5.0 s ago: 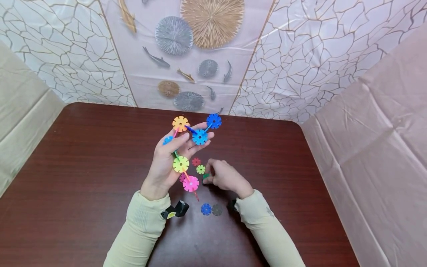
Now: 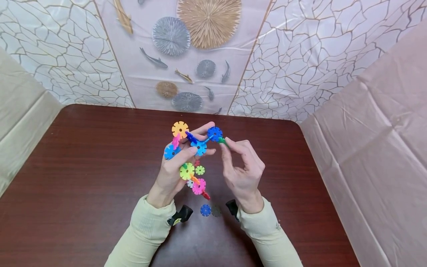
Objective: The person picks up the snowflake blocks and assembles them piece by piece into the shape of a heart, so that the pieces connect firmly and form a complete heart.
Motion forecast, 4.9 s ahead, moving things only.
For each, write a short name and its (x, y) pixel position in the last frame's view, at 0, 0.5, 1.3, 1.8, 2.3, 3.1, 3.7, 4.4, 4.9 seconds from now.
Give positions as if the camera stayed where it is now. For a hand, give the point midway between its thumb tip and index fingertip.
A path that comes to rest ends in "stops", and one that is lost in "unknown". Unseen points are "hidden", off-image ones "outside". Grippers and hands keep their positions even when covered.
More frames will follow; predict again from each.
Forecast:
multicolored snowflake block chain: (199, 148) (201, 150) (209, 150) (211, 154) (211, 157) (212, 160) (212, 159) (197, 148) (194, 147)
dark green snowflake block: (223, 141) (221, 140) (230, 136) (228, 138) (228, 138) (227, 141) (225, 140) (209, 128) (205, 124)
left hand: (205, 142) (208, 145) (210, 149) (210, 138) (211, 138) (215, 141) (214, 140) (198, 131) (194, 130)
right hand: (227, 142) (226, 141) (234, 135) (233, 138) (233, 138) (230, 141) (227, 141) (218, 187) (220, 208)

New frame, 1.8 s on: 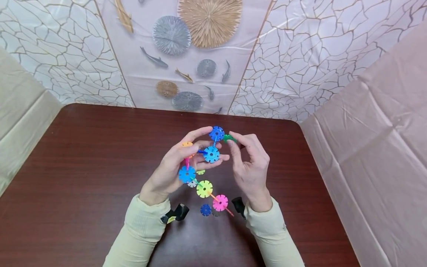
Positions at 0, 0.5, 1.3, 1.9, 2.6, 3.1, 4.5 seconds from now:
multicolored snowflake block chain: (211, 154) (211, 156) (212, 160) (212, 158) (197, 148) (195, 146) (199, 152)
dark green snowflake block: (229, 138) (229, 138) (227, 141) (225, 140) (210, 127) (206, 124) (210, 131)
brown snowflake block: (216, 212) (216, 212) (216, 212) (216, 212) (216, 212) (216, 211) (228, 154)
left hand: (210, 137) (212, 137) (215, 141) (215, 140) (198, 131) (195, 129) (199, 131)
right hand: (233, 138) (234, 138) (231, 141) (228, 141) (218, 187) (220, 208) (235, 153)

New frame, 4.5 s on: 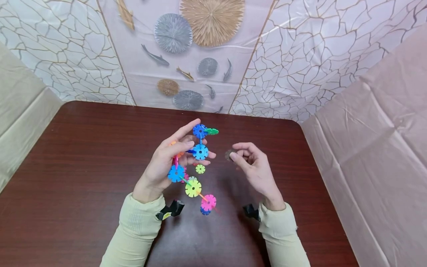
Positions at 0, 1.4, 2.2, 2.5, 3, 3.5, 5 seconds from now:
multicolored snowflake block chain: (200, 152) (206, 162) (208, 166) (209, 163) (210, 165) (210, 166) (215, 164)
dark green snowflake block: (211, 131) (222, 144) (222, 146) (224, 145) (224, 147) (224, 147) (230, 145)
brown snowflake block: (230, 155) (232, 147) (233, 148) (235, 148) (235, 149) (236, 149) (240, 148)
left hand: (201, 131) (211, 138) (218, 150) (215, 139) (217, 143) (218, 143) (220, 146)
right hand: (235, 153) (236, 145) (238, 146) (239, 146) (239, 148) (239, 149) (243, 146)

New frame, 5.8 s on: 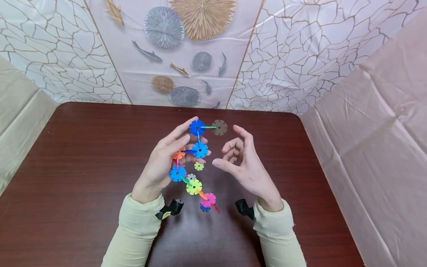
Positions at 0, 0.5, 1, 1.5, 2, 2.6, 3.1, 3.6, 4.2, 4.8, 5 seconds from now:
multicolored snowflake block chain: (200, 150) (191, 147) (188, 148) (189, 157) (179, 162) (179, 164) (178, 162) (183, 164) (187, 167) stops
dark green snowflake block: (209, 128) (193, 122) (184, 123) (188, 131) (186, 135) (188, 139) (186, 137) (190, 139) (192, 141) (195, 142) (197, 144)
brown snowflake block: (220, 128) (203, 119) (194, 118) (199, 127) (197, 136) (198, 140) (196, 137) (199, 139) (201, 141) (202, 142) (204, 144)
dark blue snowflake block: (205, 207) (205, 207) (204, 206) (201, 200) (199, 193) (198, 193) (202, 153) (212, 146) stops
left hand: (199, 128) (192, 132) (190, 128) (191, 135) (188, 139) (194, 133) (192, 132) (196, 134) (199, 137) (204, 135) (206, 137)
right hand: (227, 145) (211, 179) (208, 194) (205, 189) (208, 190) (206, 191) (209, 155) (220, 148) (218, 150) (217, 153) (218, 153)

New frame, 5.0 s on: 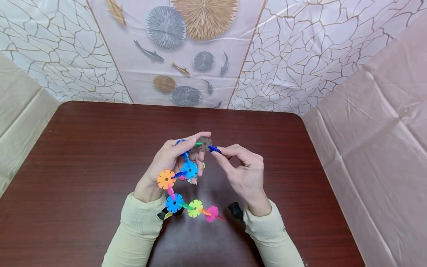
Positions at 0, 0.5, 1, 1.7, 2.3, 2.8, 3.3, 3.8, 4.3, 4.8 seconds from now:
multicolored snowflake block chain: (189, 170) (186, 167) (182, 162) (182, 162) (181, 160) (181, 163) (182, 166) (186, 168) (186, 170) (178, 165)
dark green snowflake block: (198, 144) (194, 142) (186, 137) (186, 137) (183, 136) (183, 138) (187, 141) (191, 142) (192, 144) (180, 139)
brown snowflake block: (205, 144) (201, 142) (193, 136) (193, 136) (190, 134) (191, 137) (194, 140) (197, 141) (197, 143) (189, 138)
dark blue snowflake block: (214, 149) (211, 148) (203, 140) (203, 141) (201, 137) (201, 140) (204, 144) (207, 145) (206, 146) (198, 140)
lime green snowflake block: (204, 166) (204, 166) (204, 166) (201, 168) (203, 165) (220, 147) (216, 151) (218, 151) (218, 152) (211, 147)
left hand: (208, 137) (204, 134) (197, 131) (197, 130) (194, 127) (195, 129) (198, 132) (201, 135) (201, 135) (192, 129)
right hand: (219, 154) (218, 152) (208, 162) (207, 169) (209, 164) (225, 145) (222, 147) (222, 149) (222, 149) (213, 151)

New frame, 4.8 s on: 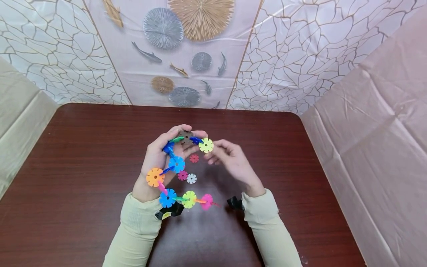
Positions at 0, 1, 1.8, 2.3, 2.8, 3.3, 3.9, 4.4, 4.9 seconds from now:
white snowflake block: (191, 179) (192, 178) (200, 159) (220, 143) (219, 146) (218, 147) (218, 148) (220, 148) (222, 145)
right hand: (212, 151) (199, 178) (209, 160) (230, 146) (228, 148) (225, 149) (222, 151) (223, 152) (225, 148)

